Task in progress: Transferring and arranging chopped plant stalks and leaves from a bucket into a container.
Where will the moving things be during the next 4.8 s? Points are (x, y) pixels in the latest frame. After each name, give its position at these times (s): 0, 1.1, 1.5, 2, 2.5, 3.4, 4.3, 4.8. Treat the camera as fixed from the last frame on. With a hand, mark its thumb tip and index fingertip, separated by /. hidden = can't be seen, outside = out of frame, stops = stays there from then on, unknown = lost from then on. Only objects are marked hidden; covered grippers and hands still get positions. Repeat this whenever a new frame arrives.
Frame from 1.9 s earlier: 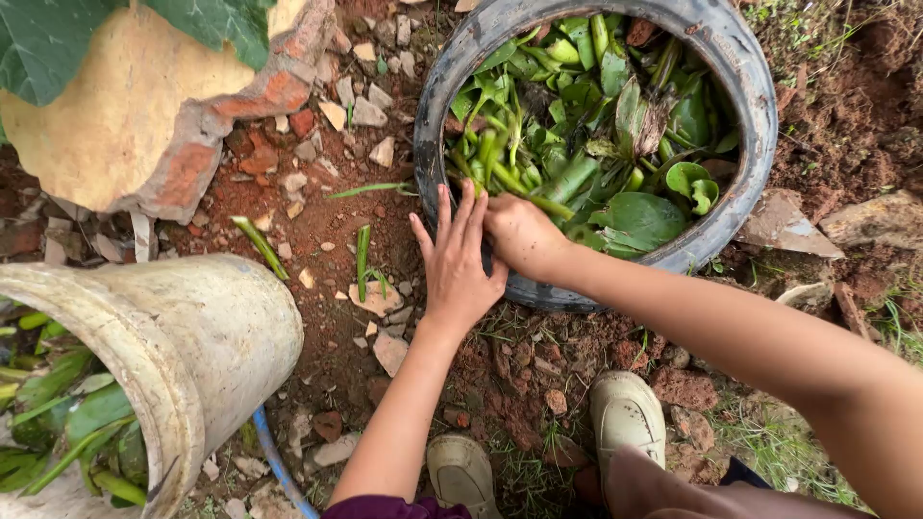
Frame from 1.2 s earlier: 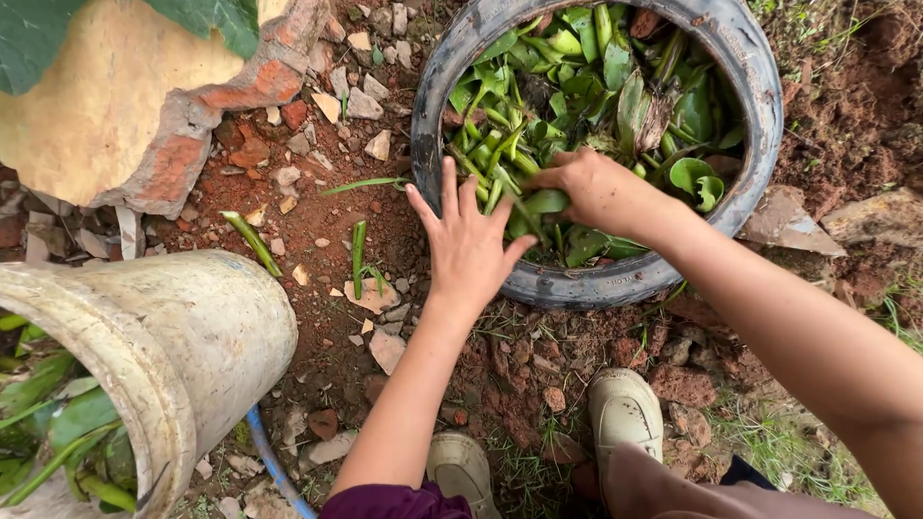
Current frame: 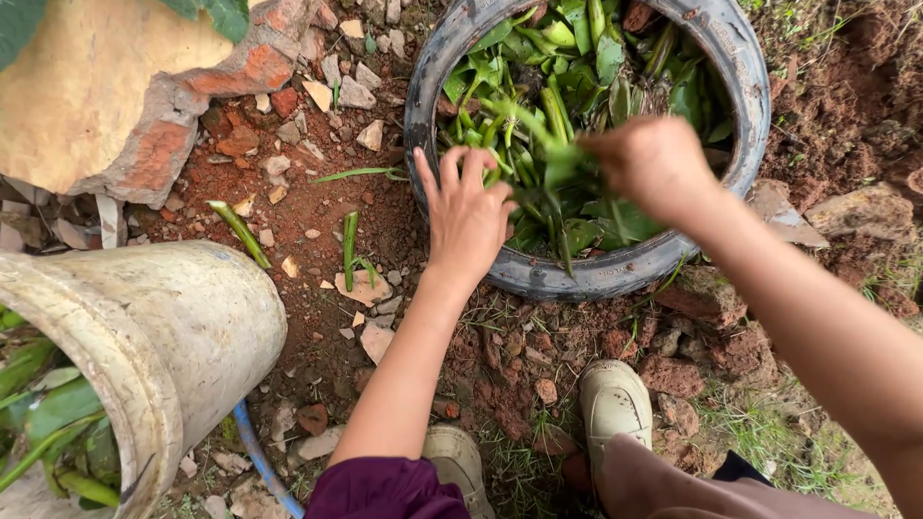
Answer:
left hand: (505, 204)/(504, 202) (528, 303)/(535, 225) (523, 307)/(506, 190) (531, 303)/(527, 229) (572, 309)/(534, 249) (600, 264)/(555, 266) (590, 290)/(562, 234) (582, 281)/(548, 246)
right hand: (595, 156)/(579, 149) (550, 256)/(540, 269) (538, 256)/(525, 262) (555, 247)/(531, 245) (601, 241)/(613, 245) (618, 232)/(611, 238) (621, 135)/(582, 121) (628, 102)/(642, 57)

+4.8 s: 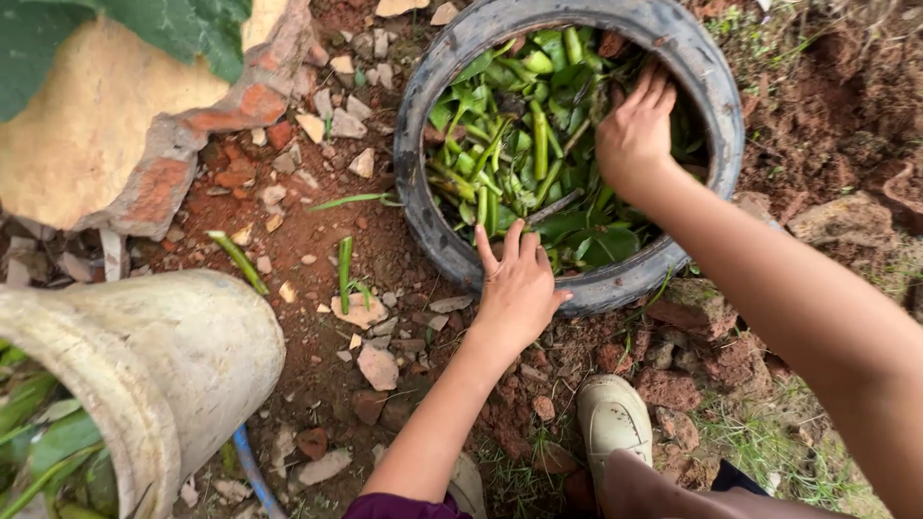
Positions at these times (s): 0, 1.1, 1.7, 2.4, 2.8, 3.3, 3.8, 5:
dirty white plastic bucket: (123, 392) (123, 392) (123, 392) (123, 392) (123, 392) (101, 395) (98, 374) (81, 397)
handful of chopped stalks and leaves: hidden hidden hidden hidden hidden (74, 466) (108, 367) hidden
left hand: (571, 298)/(537, 264) (520, 229)/(494, 189) (564, 268)/(552, 244) (373, 281)/(406, 230) outside outside outside outside
right hand: (608, 126)/(618, 85) (688, 159)/(669, 126) (623, 206)/(627, 216) (586, 157)/(589, 133) (372, 270)/(303, 208) (181, 505)/outside (205, 398)/(86, 387) unknown

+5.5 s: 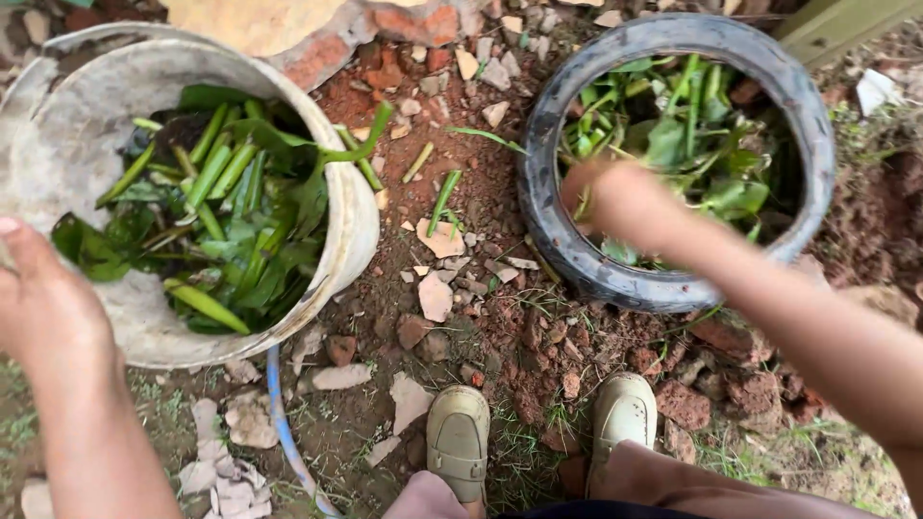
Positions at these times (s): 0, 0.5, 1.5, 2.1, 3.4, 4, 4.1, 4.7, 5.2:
dirty white plastic bucket: (173, 195) (215, 235) stops
green stalk with pale cut end: (359, 157) (358, 149) (355, 132) (382, 109) (802, 124) hidden hidden hidden hidden
short green stalk piece: (443, 202) (443, 202) (403, 139) (411, 126) hidden hidden hidden hidden hidden
handful of chopped stalks and leaves: (699, 159) (699, 159) (680, 174) (705, 192) stops
left hand: (7, 227)/(8, 225) (450, 248)/(458, 230) (399, 150)/(391, 146) (392, 140)/(385, 124) (646, 217)/(662, 160) (684, 221)/(698, 191) (689, 238)/(690, 211) (700, 242)/(692, 192) (290, 151)/(222, 114)
right hand: (580, 210)/(575, 202) (544, 266)/(539, 262) (668, 203)/(651, 176) (783, 197)/(780, 198) (742, 201)/(773, 153) (764, 210)/(778, 195) (760, 214)/(778, 201) (754, 210)/(753, 171) (691, 158)/(684, 121)

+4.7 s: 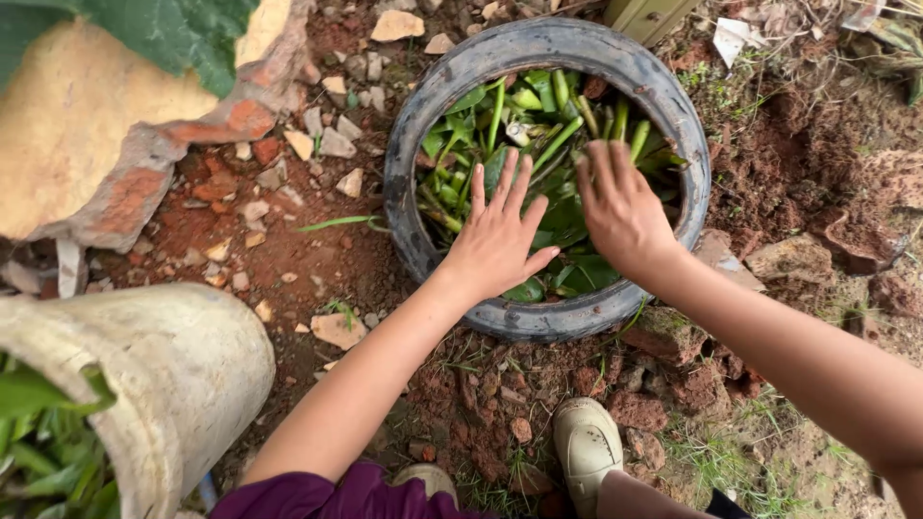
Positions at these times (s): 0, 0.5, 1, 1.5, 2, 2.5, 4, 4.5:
dirty white plastic bucket: (115, 401) (115, 401) (158, 290) (207, 272) (185, 277) (150, 288) (223, 297) (229, 305)
bunch of broad leaves and stalks: hidden hidden hidden (105, 352) (123, 329) (49, 281) (85, 316) (90, 216)
left hand: (559, 251)/(540, 200) outside outside outside outside outside outside outside
right hand: (606, 196)/(591, 159) (503, 188)/(488, 148) (85, 488)/outside (247, 430)/(69, 390) (130, 372)/(30, 294) outside (60, 318)/(50, 317) (114, 267)/(70, 257)

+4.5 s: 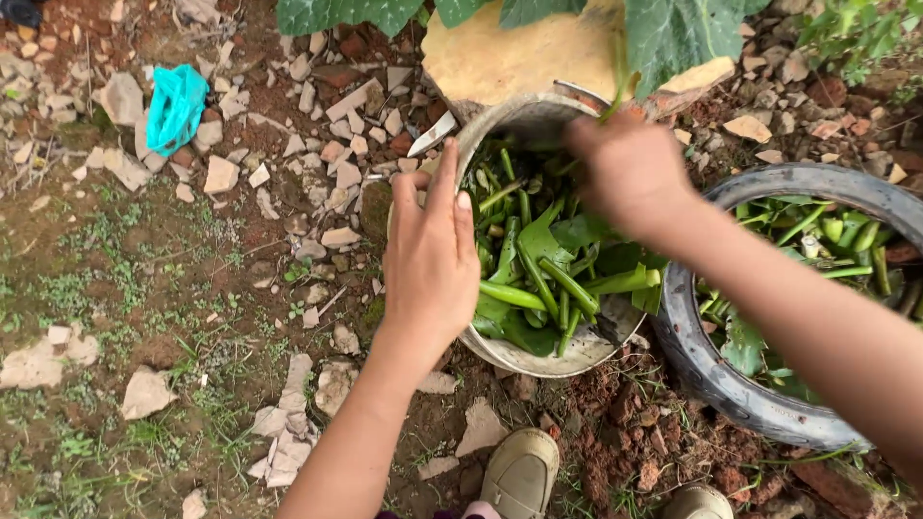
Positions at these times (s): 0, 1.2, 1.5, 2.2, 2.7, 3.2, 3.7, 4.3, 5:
dirty white plastic bucket: (541, 234) (541, 208) (545, 209) (543, 210) (530, 208) (525, 208) (525, 204) (516, 201) (552, 224)
bunch of broad leaves and stalks: (606, 130) (576, 157) (521, 209) (603, 255) (805, 190) (841, 262) (838, 271) (850, 288) (810, 283)
left hand: (458, 193)/(448, 141) (450, 178)/(425, 120) (451, 180)/(432, 129) (454, 177)/(433, 125) (439, 169)/(423, 127) (448, 169)/(422, 126) (450, 176)/(418, 128) (442, 170)/(422, 124) (467, 193)/(446, 135)
right hand: (588, 162)/(576, 142) (622, 165)/(590, 145) (557, 234)/(533, 216) (650, 227)/(664, 252) (857, 217)/(798, 186) (886, 278)/(880, 232) (809, 299)/(831, 252) (850, 300)/(901, 293) (582, 262)/(563, 252)

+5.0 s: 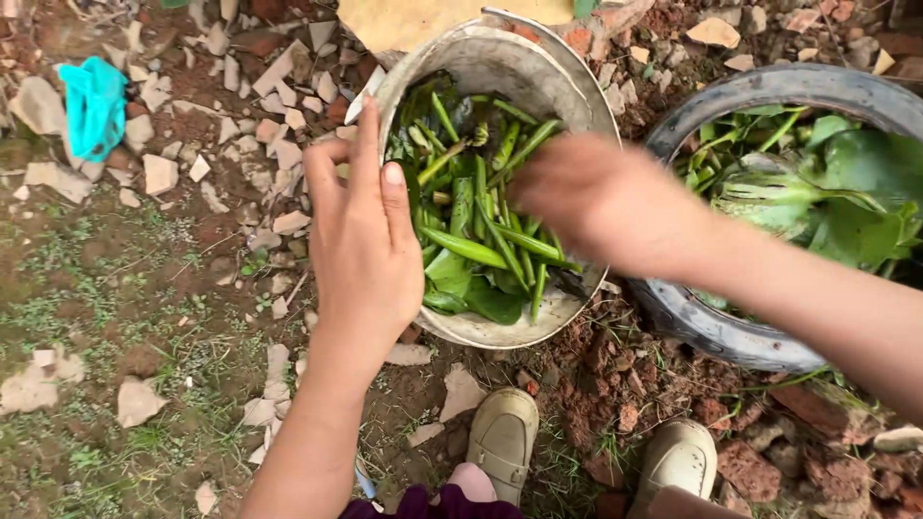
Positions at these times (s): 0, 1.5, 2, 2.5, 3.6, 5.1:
dirty white plastic bucket: (493, 185) (470, 187) (462, 177) (462, 178) (408, 183) hidden
bunch of large leaves with long stems: hidden (497, 59) (633, 36) (455, 131) (835, 128) (831, 211)
left hand: (394, 162)/(362, 98) (357, 166)/(327, 104) (346, 161)/(317, 103) (354, 158)/(330, 99) (277, 170)/(266, 121) unknown
right hand: (544, 218)/(525, 210) (464, 23)/(486, 19) (594, 5)/outside (466, 187)/(437, 104) (916, 26)/(918, 1) (823, 299)/(814, 291)

